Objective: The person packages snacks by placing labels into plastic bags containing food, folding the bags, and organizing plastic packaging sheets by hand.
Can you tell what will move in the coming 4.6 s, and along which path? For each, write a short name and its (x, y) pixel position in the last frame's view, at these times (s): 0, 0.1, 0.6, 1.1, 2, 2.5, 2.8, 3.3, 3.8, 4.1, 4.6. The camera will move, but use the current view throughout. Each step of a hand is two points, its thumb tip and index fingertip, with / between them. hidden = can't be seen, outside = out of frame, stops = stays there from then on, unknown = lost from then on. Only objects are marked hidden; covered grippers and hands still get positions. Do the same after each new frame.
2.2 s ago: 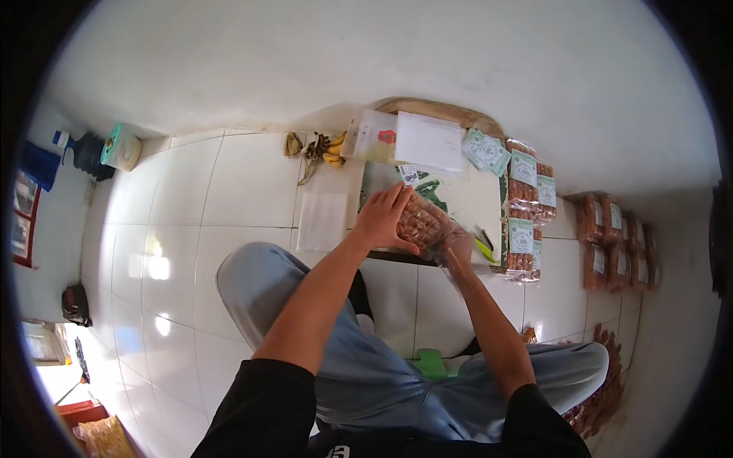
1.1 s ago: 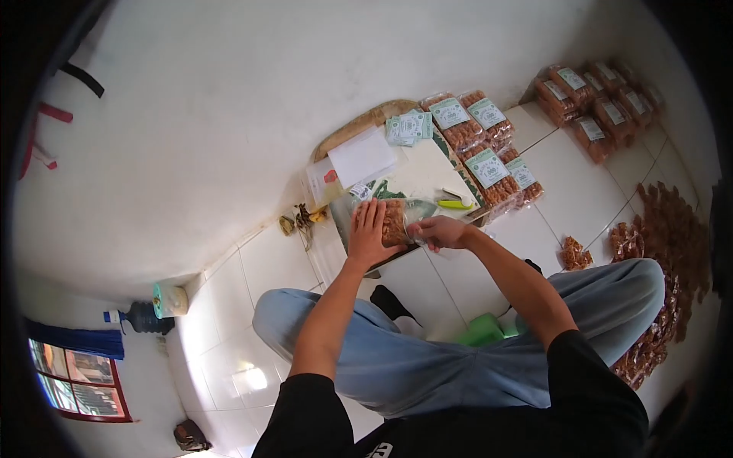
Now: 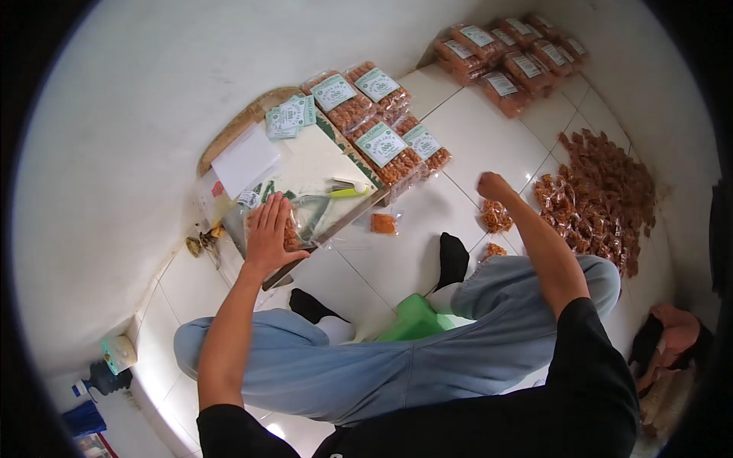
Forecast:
bunch of small snack packets: (495, 216) (495, 216) (473, 212) (490, 214) (496, 210) (480, 224) (473, 230) (464, 214) (456, 206) (452, 212) (448, 220)
right hand: (470, 195)/(478, 187) (489, 212)/(506, 182) (474, 227)/(477, 204) (484, 202)/(485, 211) (489, 201)/(490, 199) (476, 227)/(481, 197) (464, 229)/(479, 215) (459, 228)/(463, 209) (460, 224)/(448, 192) (453, 229)/(451, 195) (440, 234)/(446, 209)

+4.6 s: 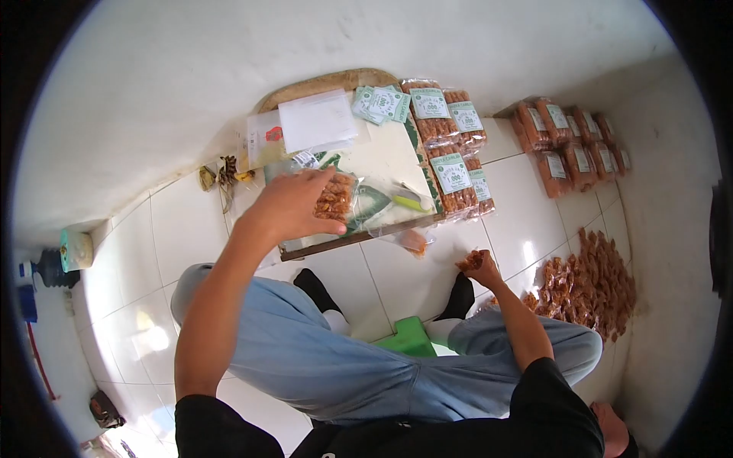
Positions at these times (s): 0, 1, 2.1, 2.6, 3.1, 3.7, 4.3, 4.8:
bunch of small snack packets: (471, 262) (406, 255) (396, 280) (396, 283) (406, 281) (435, 260) (446, 232) (437, 236)
left hand: (339, 229)/(326, 167) (360, 220)/(400, 231) (380, 244)/(392, 258) (373, 247)/(399, 272) (397, 248)/(397, 279) (420, 225)/(417, 259) (426, 243)/(402, 258) (419, 254)/(410, 265)
right hand: (462, 272)/(475, 253) (390, 276)/(418, 223) (393, 296)/(402, 254) (394, 307)/(392, 274) (400, 306)/(413, 269) (434, 284)/(452, 241) (440, 246)/(458, 215) (446, 230)/(434, 224)

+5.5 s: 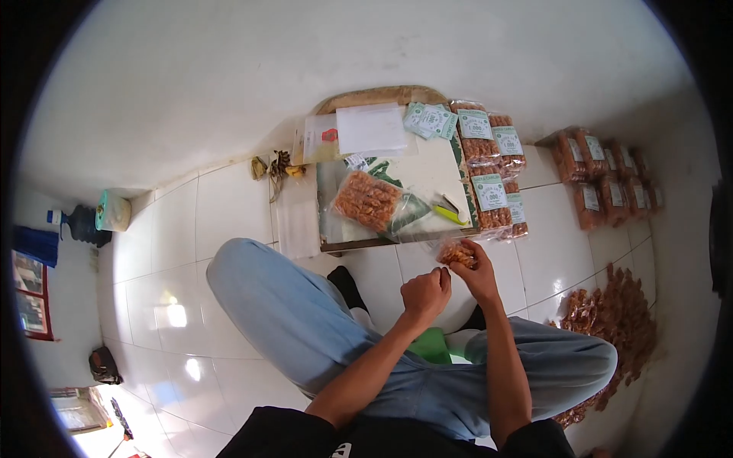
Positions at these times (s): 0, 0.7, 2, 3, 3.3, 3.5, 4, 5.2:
bunch of small snack packets: (458, 254) (424, 241) (401, 241) (402, 224) (400, 219) (398, 218) (394, 218) (385, 230)
left hand: (444, 270)/(437, 282) (439, 282)/(434, 289) (468, 252)/(464, 247) (376, 235)/(392, 190) (381, 234)/(392, 187) (379, 236)/(391, 186) (391, 244)/(392, 183) (389, 206)/(375, 174)
right hand: (455, 262)/(459, 243) (438, 232)/(422, 232) (416, 247)/(404, 228) (418, 231)/(421, 222) (416, 238)/(424, 206) (405, 237)/(408, 209) (398, 236)/(395, 207) (401, 234)/(393, 218)

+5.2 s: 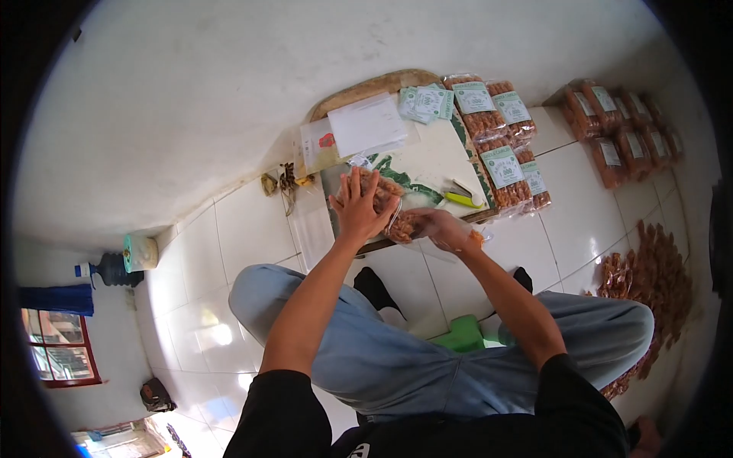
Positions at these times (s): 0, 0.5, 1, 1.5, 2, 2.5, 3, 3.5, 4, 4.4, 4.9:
bunch of small snack packets: hidden hidden hidden hidden (561, 301) (553, 307) (552, 273) (562, 261) (559, 262) (546, 271) (533, 270)
right hand: (416, 228)/(405, 213) (423, 224)/(421, 216) (423, 230)/(415, 218) (429, 237)/(411, 221) (532, 254)/(523, 248) (557, 300)/(578, 301) (548, 271)/(557, 267) (565, 255)/(561, 251) (557, 263)/(558, 255) (544, 281)/(551, 262) (525, 279)/(532, 260)

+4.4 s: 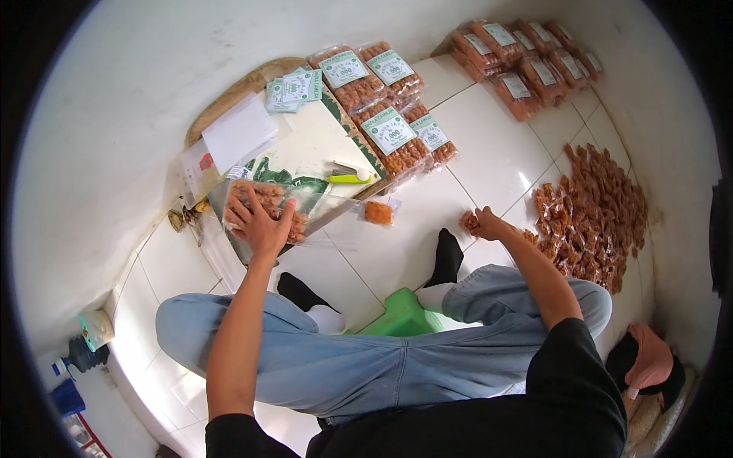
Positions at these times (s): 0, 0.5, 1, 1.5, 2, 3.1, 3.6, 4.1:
bunch of small snack packets: (471, 222) (455, 225) (413, 200) (384, 241) (339, 232) (307, 215) (326, 219) hidden
right hand: (472, 233)/(474, 211) (451, 237)/(453, 215) (427, 207)/(409, 183) (388, 242)/(380, 229) (346, 224)/(351, 222) (327, 192)/(320, 195) (332, 215)/(329, 199) (330, 210)/(327, 203)

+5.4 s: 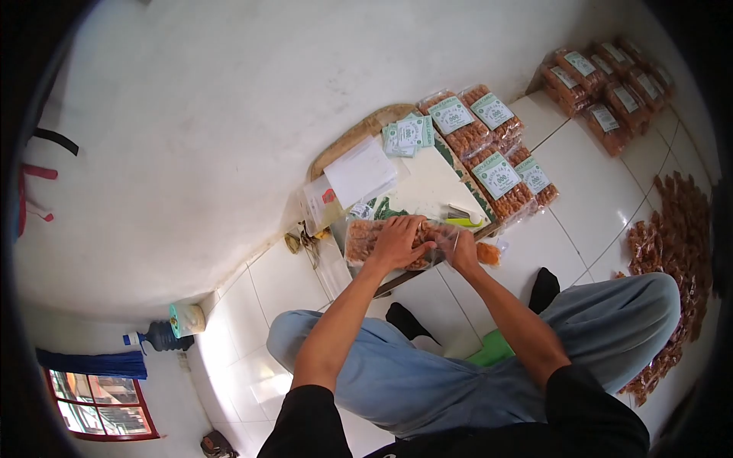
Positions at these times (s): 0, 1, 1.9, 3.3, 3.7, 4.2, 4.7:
bunch of small snack packets: (433, 239) (420, 248) (410, 253) hidden hidden hidden hidden
left hand: (432, 243)/(422, 217) (389, 229)/(391, 220) (411, 284)/(394, 224) (380, 232)/(358, 215) (379, 222)/(352, 201) unknown
right hand: (436, 235)/(437, 231) (428, 243)/(426, 242) (425, 266)/(428, 262) (459, 242)/(453, 238) (492, 204)/(487, 212) (428, 136)/(442, 135) (421, 130)/(432, 132)

